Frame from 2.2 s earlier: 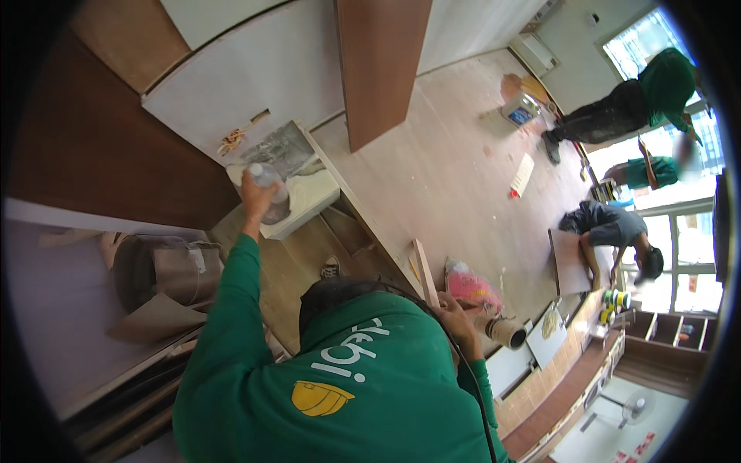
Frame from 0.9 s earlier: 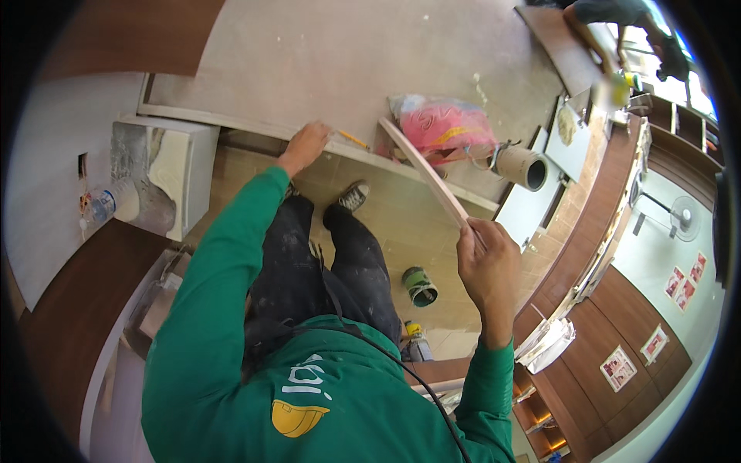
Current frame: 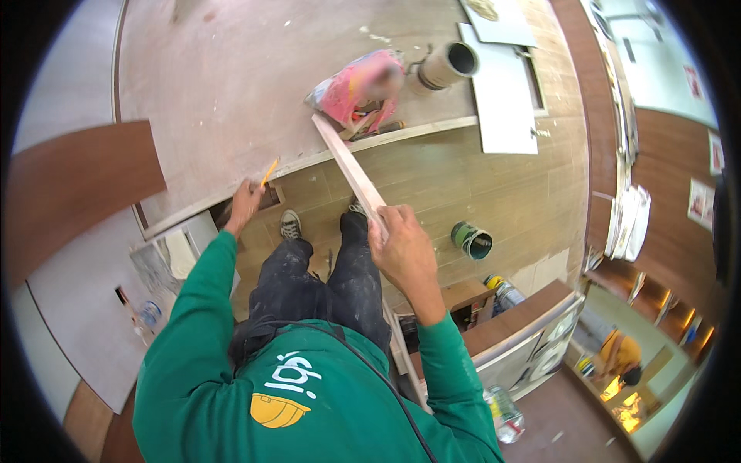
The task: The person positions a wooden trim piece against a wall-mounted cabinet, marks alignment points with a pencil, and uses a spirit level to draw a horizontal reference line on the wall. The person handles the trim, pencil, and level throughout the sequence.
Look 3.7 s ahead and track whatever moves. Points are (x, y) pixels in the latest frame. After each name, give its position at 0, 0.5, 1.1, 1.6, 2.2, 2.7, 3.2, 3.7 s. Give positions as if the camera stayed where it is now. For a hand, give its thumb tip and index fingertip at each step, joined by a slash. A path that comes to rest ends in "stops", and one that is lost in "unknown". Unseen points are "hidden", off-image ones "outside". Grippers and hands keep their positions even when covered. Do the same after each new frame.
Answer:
light wooden trim strip: (351, 171) (415, 275) (446, 291) (418, 325) (440, 293) (558, 261) (634, 245) (608, 207)
yellow pencil: (270, 172) (321, 214) (398, 125) hidden hidden hidden hidden hidden
left hand: (261, 188)/(256, 188) (307, 194)/(304, 195) (383, 131)/(381, 123) (380, 133)/(368, 137) (394, 145)/(400, 146) (520, 126)/(518, 123) (621, 254)/(633, 253) (609, 213)/(607, 211)
right hand: (376, 226)/(385, 215) (436, 322)/(437, 313) (446, 334)/(449, 329) (420, 338)/(419, 339) (440, 297)/(435, 298) (551, 281)/(547, 281) (631, 264)/(629, 265) (634, 252)/(629, 259)

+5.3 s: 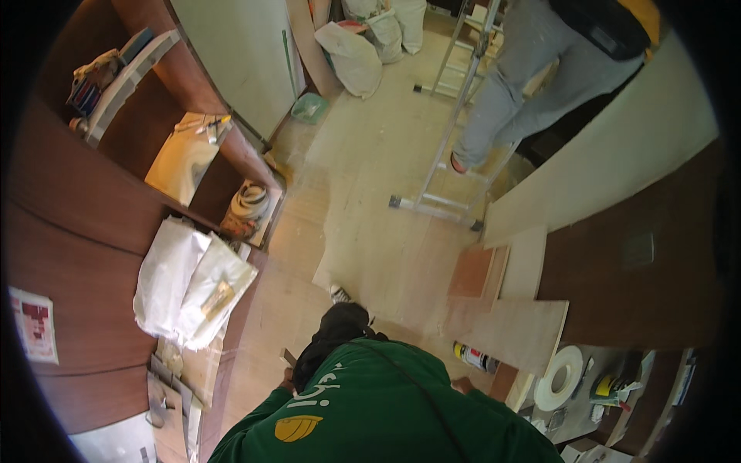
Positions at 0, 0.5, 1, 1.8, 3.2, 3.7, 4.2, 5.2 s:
light wooden trim strip: (289, 359) (292, 211) (300, 107) (342, 21) outside outside outside outside
left hand: (307, 363)/(302, 364) (302, 204)/(298, 205) (286, 96)/(284, 98) (346, 18)/(342, 19) outside outside outside outside
right hand: (445, 379)/(447, 386) (404, 273)/(401, 276) (405, 200)/(404, 207) (411, 137)/(411, 143) (443, 56)/(447, 63) (442, 49)/(443, 55) (453, 45)/(452, 48) (482, 29)/(482, 32)

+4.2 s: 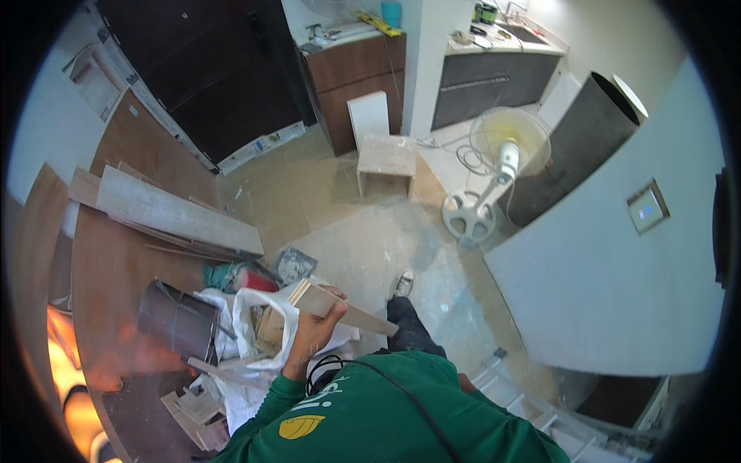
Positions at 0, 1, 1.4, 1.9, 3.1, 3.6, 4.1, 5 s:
light wooden trim strip: (342, 309) (290, 21) (309, 22) outside outside outside outside outside
left hand: (346, 304)/(341, 297) (295, 1)/(291, 6) (311, 5)/(315, 16) outside outside outside outside outside
right hand: (442, 380)/(444, 385) (427, 216)/(429, 223) (440, 153)/(437, 161) (436, 12)/(437, 11) outside outside outside outside

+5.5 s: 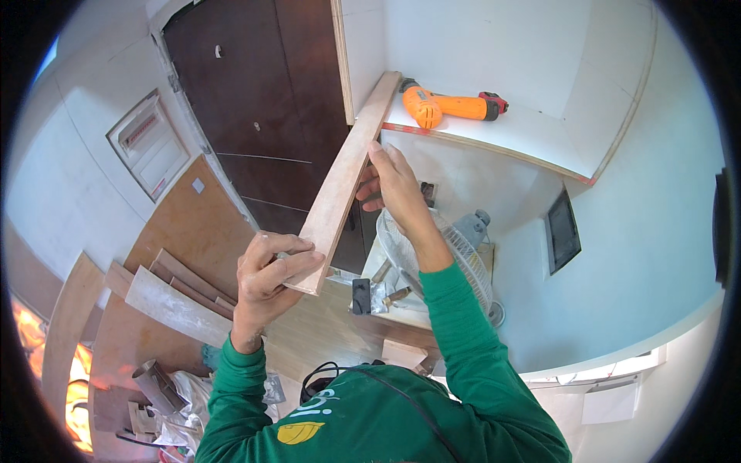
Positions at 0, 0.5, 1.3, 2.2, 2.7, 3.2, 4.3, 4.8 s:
light wooden trim strip: (345, 174) (344, 177) (240, 54) (370, 0) hidden hidden (348, 158) (354, 176)
left hand: (315, 276)/(320, 256) (326, 258)/(324, 233) (214, 83)/(224, 46) (293, 0)/outside (263, 23)/outside (273, 63)/(257, 23) (335, 214)/(338, 189) (350, 216)/(354, 187)
right hand: (376, 144)/(367, 160) (377, 163)/(391, 161) (385, 47)/(385, 9) (391, 3)/outside (372, 5)/outside (380, 15)/(386, 10) (403, 126)/(402, 100) (405, 181)/(415, 135)

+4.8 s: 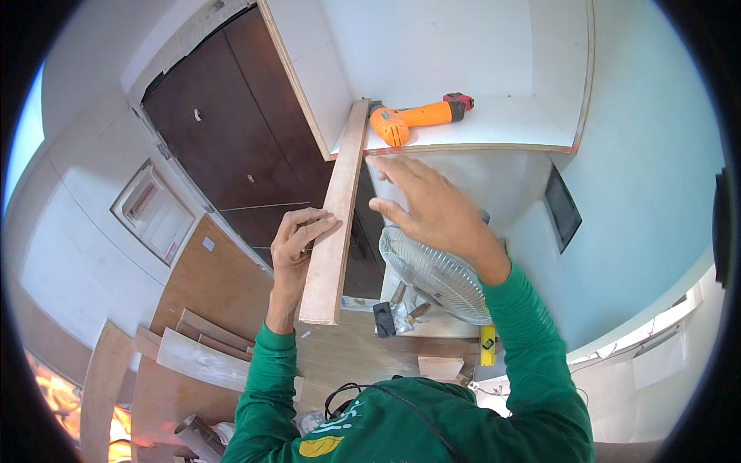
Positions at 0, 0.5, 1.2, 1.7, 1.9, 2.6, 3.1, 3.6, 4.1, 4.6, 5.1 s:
light wooden trim strip: (339, 208) (339, 211) (551, 205) (583, 190) (582, 194) (554, 277) (518, 304) (515, 283) stops
yellow pencil: hidden hidden hidden hidden hidden (333, 287) (375, 297) (390, 296) (403, 294) (525, 276) (504, 103)
left hand: (341, 246)/(336, 219) (341, 245)/(340, 220) (471, 252)/(484, 229) (453, 242)/(451, 213) (450, 241)/(448, 214) (357, 279)/(350, 264) (361, 282)/(375, 274) (366, 311)/(376, 305) (363, 288)/(369, 280) (365, 283)/(346, 252) (299, 73)/(293, 79)
right hand: (378, 203)/(378, 158) (352, 260)/(375, 220) (590, 279)/(581, 232) (641, 231)/(602, 212) (642, 246)/(602, 218) (541, 411)/(544, 380) (535, 333)/(527, 326) (554, 341)/(537, 324) (451, 336)/(458, 304) (496, 259)/(489, 245) (493, 89)/(488, 88)

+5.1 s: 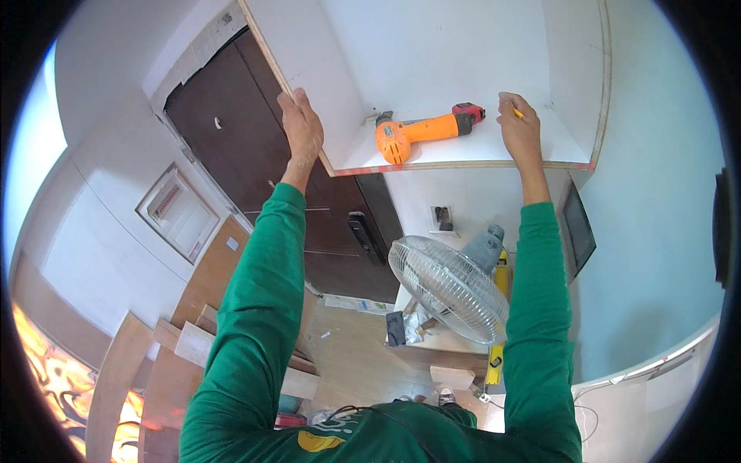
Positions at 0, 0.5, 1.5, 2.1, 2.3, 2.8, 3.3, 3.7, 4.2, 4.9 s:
yellow pencil: (518, 113) (524, 117) (526, 117) (385, 102) (334, 106) (338, 101) (335, 99) stops
left hand: (299, 89)/(296, 95) (295, 91)/(297, 96) (296, 93)/(300, 100) (305, 95)/(294, 100) (311, 96)/(299, 99) stops
right hand: (505, 98)/(501, 97) (505, 105)/(505, 103) (505, 107)/(503, 109) (351, 81)/(353, 79) (306, 94)/(310, 92) (306, 92)/(308, 95) (303, 91)/(303, 93) stops

